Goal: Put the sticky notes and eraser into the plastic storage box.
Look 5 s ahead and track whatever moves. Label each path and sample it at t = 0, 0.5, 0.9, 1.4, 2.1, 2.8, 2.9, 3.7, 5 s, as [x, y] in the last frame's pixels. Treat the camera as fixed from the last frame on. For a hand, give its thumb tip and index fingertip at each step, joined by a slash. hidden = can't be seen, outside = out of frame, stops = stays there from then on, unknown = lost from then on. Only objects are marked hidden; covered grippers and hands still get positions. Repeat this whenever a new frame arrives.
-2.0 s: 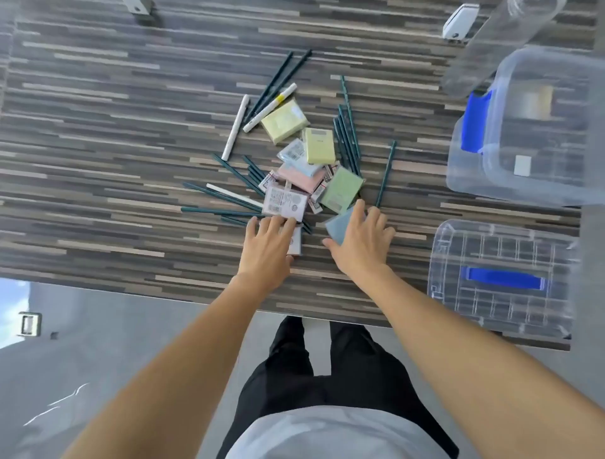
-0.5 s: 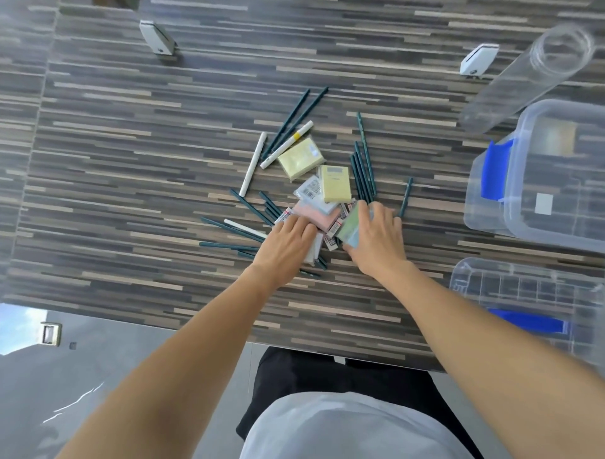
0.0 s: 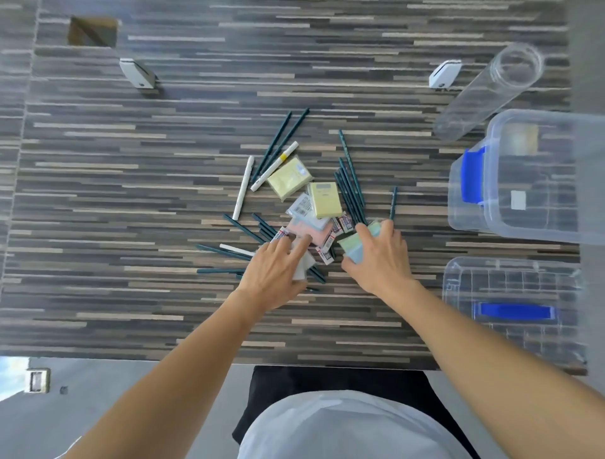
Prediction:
blue sticky note pad: [357, 253] [411, 248] [520, 228] [597, 196] [523, 202] hidden hidden [540, 205] [540, 205]
green sticky note pad: [355, 239] [412, 234] [526, 214] [602, 185] [523, 197] stops
white sticky note pad with label: [299, 260] [344, 237] [447, 215] [569, 183] [501, 195] [493, 192] stops
left hand: [302, 281]/[303, 240] [338, 257]/[346, 221] [436, 233]/[456, 188] [553, 200]/[570, 159] [501, 206]/[498, 173] [562, 185]/[552, 159] [558, 191]/[546, 167] [327, 249]/[298, 223] [312, 234]/[294, 197]
right hand: [342, 259]/[360, 227] [388, 251]/[424, 231] [495, 234]/[541, 206] [583, 201]/outside [522, 211]/[537, 183] [575, 196]/[589, 174] [574, 203]/[588, 180] [385, 236]/[392, 204] [327, 222]/[315, 170]

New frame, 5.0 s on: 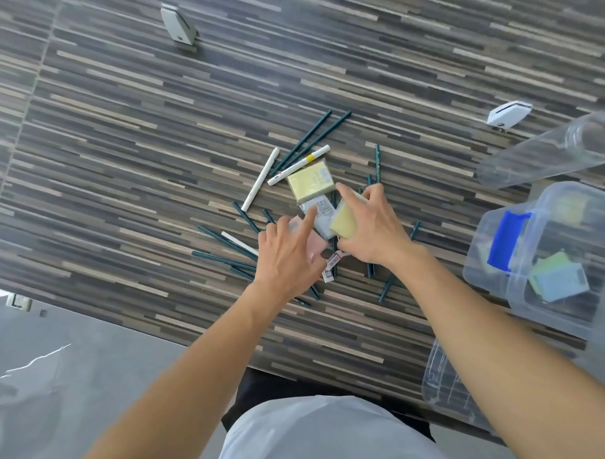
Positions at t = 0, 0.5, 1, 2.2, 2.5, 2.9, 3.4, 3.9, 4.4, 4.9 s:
pink sticky note pad: [311, 241] [284, 232] hidden [316, 212] [358, 225] [492, 270] [600, 296] [549, 269] [534, 263] [520, 257]
yellow sticky note pad: [347, 218] [336, 241] [319, 242] [344, 255] [390, 275] [516, 311] outside [588, 276] [555, 275] [575, 280]
yellow sticky note pad: [311, 181] [311, 181] [321, 182] [322, 193] [366, 206] [501, 249] outside [549, 262] [529, 259] [510, 255]
pale blue sticky note pad with label: [320, 214] [316, 222] [312, 219] [345, 233] [387, 256] [513, 292] outside [585, 268] [555, 267] outside
left hand: [318, 251]/[309, 207] [276, 229]/[270, 222] [296, 201]/[333, 163] [311, 218]/[330, 186] [354, 230]/[375, 200] [490, 278]/[510, 245] [593, 307]/outside [543, 279]/[555, 244] [517, 283]/[541, 241] [585, 286]/[586, 256]
right hand: [337, 243]/[340, 185] [318, 253]/[344, 223] [318, 252]/[322, 208] [328, 264]/[353, 219] [367, 276]/[403, 248] [483, 306]/[538, 292] outside [570, 280]/[604, 261] [545, 286]/[576, 252] [598, 291]/outside

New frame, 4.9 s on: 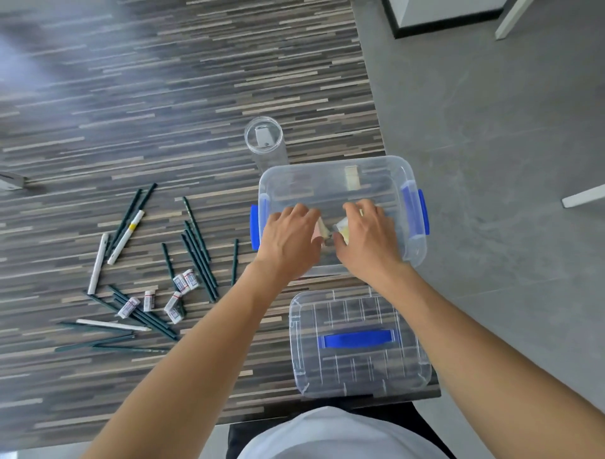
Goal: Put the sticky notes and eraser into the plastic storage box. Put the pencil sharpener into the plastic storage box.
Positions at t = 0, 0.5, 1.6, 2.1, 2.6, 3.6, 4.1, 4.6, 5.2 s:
yellow sticky note pad: [303, 234] [291, 237] [291, 237] [291, 237] [291, 237] [291, 237] hidden hidden hidden
left hand: [321, 234]/[315, 212] [240, 266]/[239, 245] [107, 314]/[111, 294] [128, 307]/[136, 292] [124, 299]/[130, 296] [146, 295]/[146, 290] [144, 294]/[144, 300] [142, 312]/[144, 311] [180, 323]/[168, 297]
right hand: [335, 233]/[347, 209] [268, 260]/[278, 239] [180, 295]/[177, 274] [193, 293]/[179, 272] [194, 292]/[180, 277] [178, 277]/[185, 269] [175, 267]/[181, 270] [184, 280]/[186, 286] [166, 291]/[193, 297]

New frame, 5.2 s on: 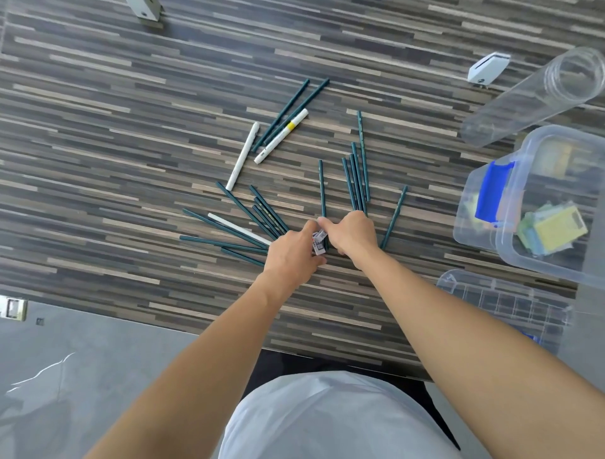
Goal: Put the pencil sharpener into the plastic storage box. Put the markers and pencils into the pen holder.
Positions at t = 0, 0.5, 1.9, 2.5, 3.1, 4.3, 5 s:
small eraser in printed sleeve: [320, 236] [332, 234] outside hidden hidden hidden hidden
small eraser in printed sleeve: [319, 247] [316, 242] outside [543, 204] hidden hidden hidden
left hand: [322, 255]/[315, 223] [320, 244]/[309, 233] outside/[594, 213] [540, 207]/[534, 186] [602, 208]/[594, 194] [282, 172]/[277, 160] [233, 151]/[230, 140]
right hand: [317, 216]/[336, 231] [332, 218]/[341, 235] outside [581, 210]/[586, 210] outside [389, 199]/[395, 198] [391, 210]/[410, 201]

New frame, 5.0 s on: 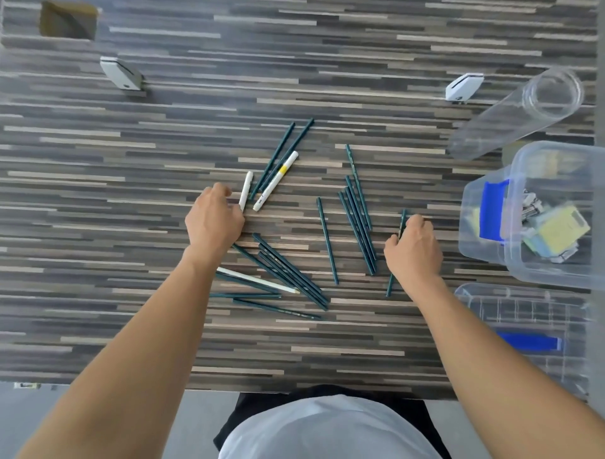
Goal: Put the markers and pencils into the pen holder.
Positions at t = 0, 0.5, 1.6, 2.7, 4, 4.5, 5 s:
white marker: [243, 198] [243, 198] [276, 188] [247, 169] [261, 167] [335, 174] [464, 146]
white marker with yellow band: [275, 181] [275, 181] [282, 172] [249, 162] [260, 159] [335, 157] [466, 118]
dark green pencil: [272, 159] [272, 159] [272, 159] [272, 159] [267, 147] [347, 142] [517, 141]
dark green pencil: [397, 251] [394, 248] [369, 169] [381, 211] [384, 196] [446, 213] outside
dark green pencil: [359, 187] [359, 187] [356, 177] [378, 210] [380, 194] [439, 206] outside
dark green pencil: [361, 218] [361, 218] [361, 218] [361, 218] [379, 195] [443, 208] outside
left hand: [232, 204]/[227, 193] [244, 208]/[239, 202] [280, 191]/[268, 182] [252, 175]/[246, 177] [275, 173]/[274, 168] [366, 157]/[371, 151] [566, 101]/[557, 67]
right hand: [395, 236]/[411, 225] [391, 234]/[400, 226] [357, 173]/[362, 176] [369, 211]/[376, 207] [377, 192]/[373, 199] [435, 181]/[411, 183] outside

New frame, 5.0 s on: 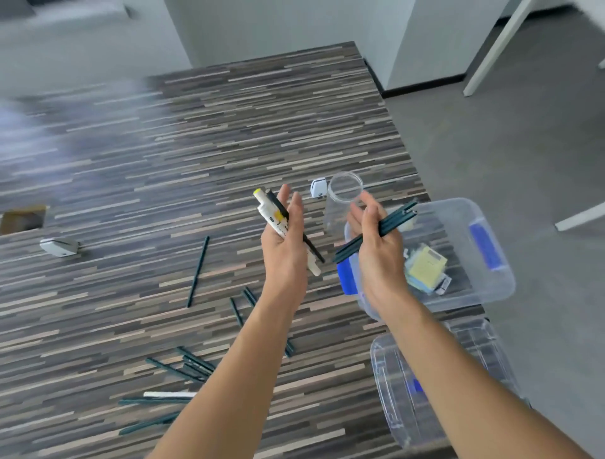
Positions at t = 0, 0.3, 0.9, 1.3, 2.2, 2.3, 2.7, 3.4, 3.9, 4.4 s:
white marker: [284, 235] [304, 192] [314, 159] [320, 169] [332, 200] [333, 203] [338, 217] stops
white marker with yellow band: [277, 218] [293, 176] [308, 148] [314, 159] [327, 194] [329, 197] [335, 213] stops
dark green pencil: [296, 227] [327, 184] [336, 150] [337, 160] hidden hidden hidden hidden hidden hidden
dark green pencil: [376, 234] [413, 190] [395, 159] [381, 165] hidden hidden hidden hidden hidden hidden
dark green pencil: [374, 229] [411, 185] [394, 154] [381, 161] hidden hidden hidden hidden hidden hidden
dark green pencil: [377, 232] [414, 187] [396, 157] [382, 162] hidden hidden hidden hidden hidden hidden
left hand: [304, 200]/[295, 184] [323, 156]/[321, 145] [339, 125]/[335, 117] [337, 144]/[342, 141] [344, 157]/[346, 153] [342, 156]/[343, 153] [320, 171]/[315, 165] [192, 332]/[190, 322] [176, 380]/[172, 367] [154, 408]/[159, 382]
right hand: [368, 206]/[359, 192] [410, 159]/[397, 148] [389, 132]/[377, 125] [374, 142]/[362, 135] [356, 159]/[353, 153] [357, 159]/[355, 153] [361, 169]/[361, 158] [281, 301]/[285, 285] [264, 329]/[268, 312] [271, 315]/[272, 307]

